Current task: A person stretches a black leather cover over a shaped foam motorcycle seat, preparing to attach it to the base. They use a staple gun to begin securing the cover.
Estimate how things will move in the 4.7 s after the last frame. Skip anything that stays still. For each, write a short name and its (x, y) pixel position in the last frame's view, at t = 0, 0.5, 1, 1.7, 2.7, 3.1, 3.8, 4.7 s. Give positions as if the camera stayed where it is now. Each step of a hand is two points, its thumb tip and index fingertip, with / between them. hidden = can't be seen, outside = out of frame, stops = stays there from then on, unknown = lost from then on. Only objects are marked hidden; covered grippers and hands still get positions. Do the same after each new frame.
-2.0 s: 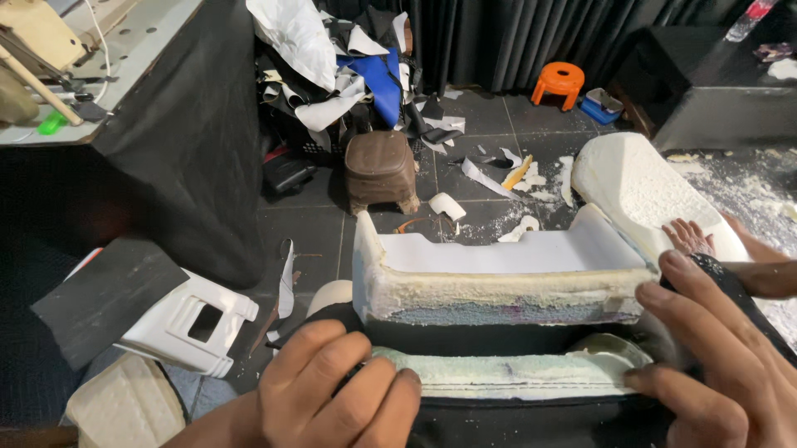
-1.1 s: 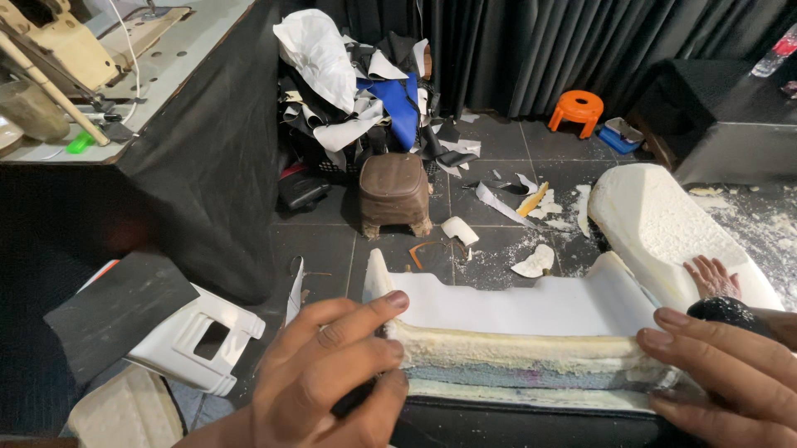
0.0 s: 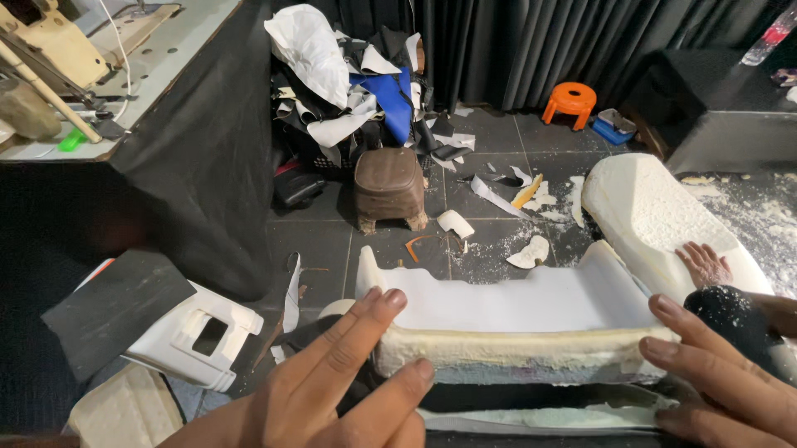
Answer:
black leather seat cover: (529, 439) (515, 412) (512, 400) (491, 373) (487, 351) (496, 358) (484, 369) (492, 386)
foam motorcycle seat with white base: (517, 330) (514, 320) (511, 314) (508, 293) (526, 281) (533, 275) (506, 288) (529, 305)
left hand: (418, 389)/(423, 372) (364, 385)/(393, 379) (408, 425)/(385, 374) (381, 338)/(318, 369) (413, 277)/(417, 246) (470, 288)/(387, 301) (467, 307)/(451, 309) (514, 322)/(451, 324)
right hand: outside/(650, 421) (696, 418)/(649, 363) (703, 432)/(660, 378) (679, 311)/(676, 268) (584, 335)/(604, 317) (572, 294)/(645, 317) (568, 306)/(572, 307) (555, 328)/(606, 340)

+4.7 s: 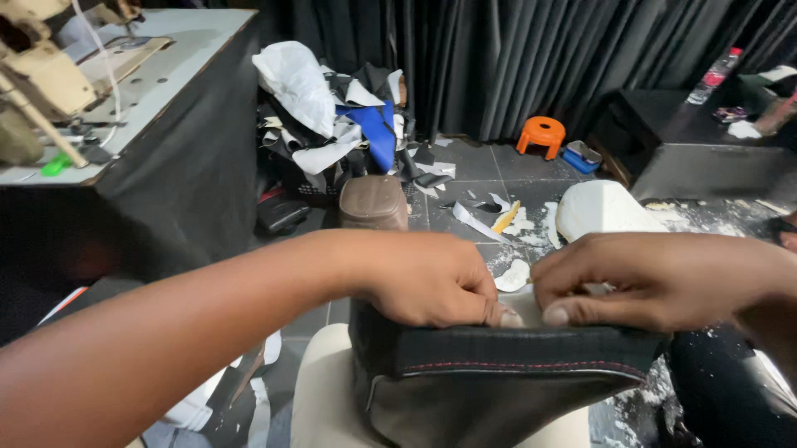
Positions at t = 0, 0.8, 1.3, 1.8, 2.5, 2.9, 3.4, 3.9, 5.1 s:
black leather seat cover: (492, 386) (484, 392) (445, 373) (464, 348) (457, 361) (470, 362) (463, 350) (483, 353) (577, 345)
foam motorcycle seat with white base: (523, 309) (437, 314) (366, 256) (374, 260) (367, 288) (372, 285) (378, 257) (435, 278) (541, 290)
left hand: (510, 325)/(452, 329) (354, 320)/(369, 269) (346, 270)/(354, 272) (319, 275)/(326, 268) (328, 351)/(301, 382) (363, 363)/(349, 392) (326, 257)/(333, 285) (413, 239)/(398, 267) (550, 364)/(493, 307)
right hand: (548, 327)/(592, 338) (480, 340)/(557, 340) (478, 325)/(539, 317) (475, 296)/(528, 323) (481, 298)/(538, 307) (480, 300)/(541, 307) (479, 300)/(545, 300) (478, 294)/(530, 313) (555, 267)/(519, 246)

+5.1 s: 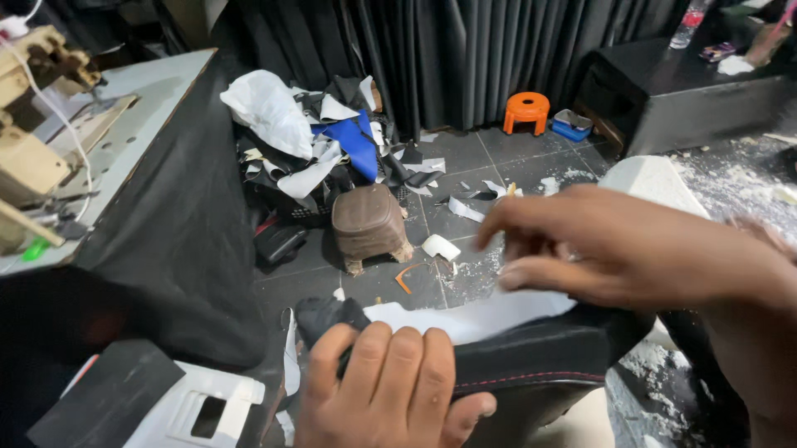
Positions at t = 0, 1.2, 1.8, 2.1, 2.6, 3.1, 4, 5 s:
black leather seat cover: (523, 380) (510, 401) (514, 402) (508, 405) (505, 407) (479, 417) (411, 415) outside
foam motorcycle seat with white base: (479, 321) (504, 317) (513, 313) (509, 310) (514, 309) (535, 304) (465, 309) (481, 325)
left hand: (489, 411)/(438, 345) (458, 376)/(433, 379) (458, 368)/(444, 369) (462, 366)/(423, 370) (456, 361)/(392, 378) (480, 364)/(422, 387) (430, 342)/(363, 352) (309, 344)/(283, 377)
right hand: (505, 284)/(473, 261) (720, 290)/(595, 278) (600, 395)/(619, 366) (653, 379)/(637, 321) (677, 395)/(636, 362) (646, 304)/(665, 284) (522, 256)/(510, 261) (558, 311)/(562, 326)

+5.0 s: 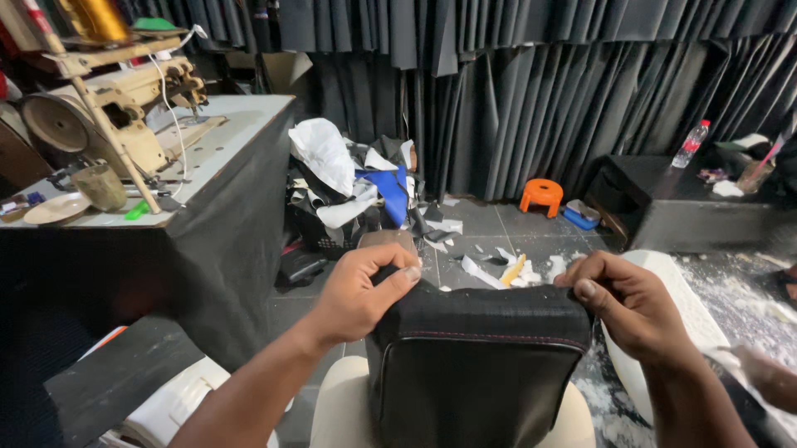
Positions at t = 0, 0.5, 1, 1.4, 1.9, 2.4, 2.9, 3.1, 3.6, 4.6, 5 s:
black leather seat cover: (473, 373) (482, 362) (499, 388) (491, 432) outside outside (509, 436) (483, 419) (477, 379) (482, 364) (489, 357)
foam motorcycle seat with white base: (531, 288) (542, 288) (502, 337) (478, 367) (483, 410) (502, 398) (499, 386) (500, 351) hidden hidden hidden
left hand: (417, 276)/(394, 296) (395, 333)/(385, 322) (434, 383)/(437, 350) (433, 413)/(389, 417) outside/(397, 443) outside/(473, 437) (473, 434)/(476, 424) (474, 388)/(477, 381) (492, 290)/(470, 284) (526, 251)/(491, 265) (523, 269)/(497, 254)
right hand: (585, 288)/(584, 306) (617, 340)/(636, 333) (617, 365)/(589, 356) (569, 420)/(577, 433) outside outside (548, 421)/(513, 377) (565, 413)/(529, 353) (551, 254)/(542, 273) (536, 224)/(547, 251) (541, 221)/(549, 243)

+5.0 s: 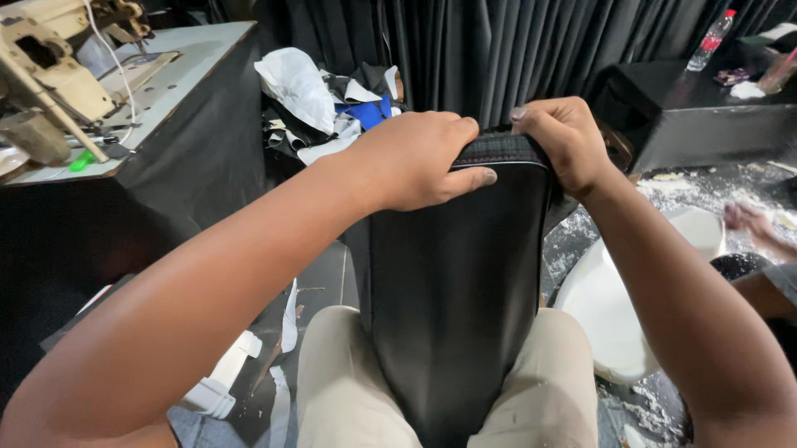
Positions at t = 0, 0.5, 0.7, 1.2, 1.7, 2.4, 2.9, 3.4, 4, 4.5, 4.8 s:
black leather seat cover: (457, 286) (457, 288) (464, 271) (466, 259) (469, 293) (476, 306) (468, 302) (456, 267) (457, 237) (451, 218) (447, 200)
foam motorcycle seat with white base: hidden hidden hidden (469, 197) (461, 224) (466, 221) (462, 198) (460, 171) (456, 165) (454, 150) (457, 133)
left hand: (488, 179)/(460, 166) (443, 174)/(404, 181) (439, 185)/(418, 159) (440, 273)/(440, 265) (419, 316)/(379, 342) (411, 284)/(409, 283) (372, 279)/(402, 246) (377, 220)/(400, 201) (382, 211)/(393, 198) (387, 183)/(381, 178) (397, 165)/(366, 151)
right hand: (517, 123)/(527, 149) (530, 155)/(521, 160) (553, 178)/(542, 152) (561, 267)/(575, 234) (565, 285)/(571, 255) (551, 295)/(538, 266) (554, 275)/(546, 240) (554, 208)/(541, 198) (544, 203)/(540, 190) (578, 193)/(547, 173) (545, 159)/(552, 148)

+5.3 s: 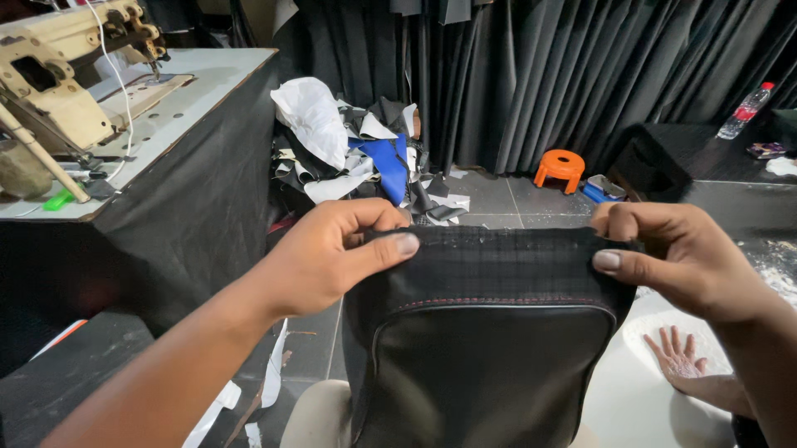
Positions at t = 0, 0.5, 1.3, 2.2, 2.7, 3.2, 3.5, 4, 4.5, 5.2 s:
black leather seat cover: (479, 342) (475, 361) (481, 428) outside (476, 447) outside outside (463, 360) (468, 324) (402, 370)
foam motorcycle seat with white base: hidden hidden hidden hidden hidden hidden hidden hidden (503, 238) (474, 333)
left hand: (416, 249)/(366, 260) (416, 241)/(381, 243) (503, 319)/(472, 313) (497, 312)/(475, 309) (501, 279)/(467, 290) (502, 320)/(477, 315) (508, 314)/(461, 332) (492, 209)/(451, 223) (467, 267)/(451, 272) (502, 426)/(497, 428)
right hand: (598, 266)/(652, 273) (582, 251)/(601, 242) (538, 293)/(565, 313) (532, 301)/(562, 318) (520, 292)/(515, 310) (572, 322)/(549, 294) (660, 319)/(586, 310) (575, 198)/(560, 211) (567, 188)/(536, 229) (588, 363)/(544, 374)

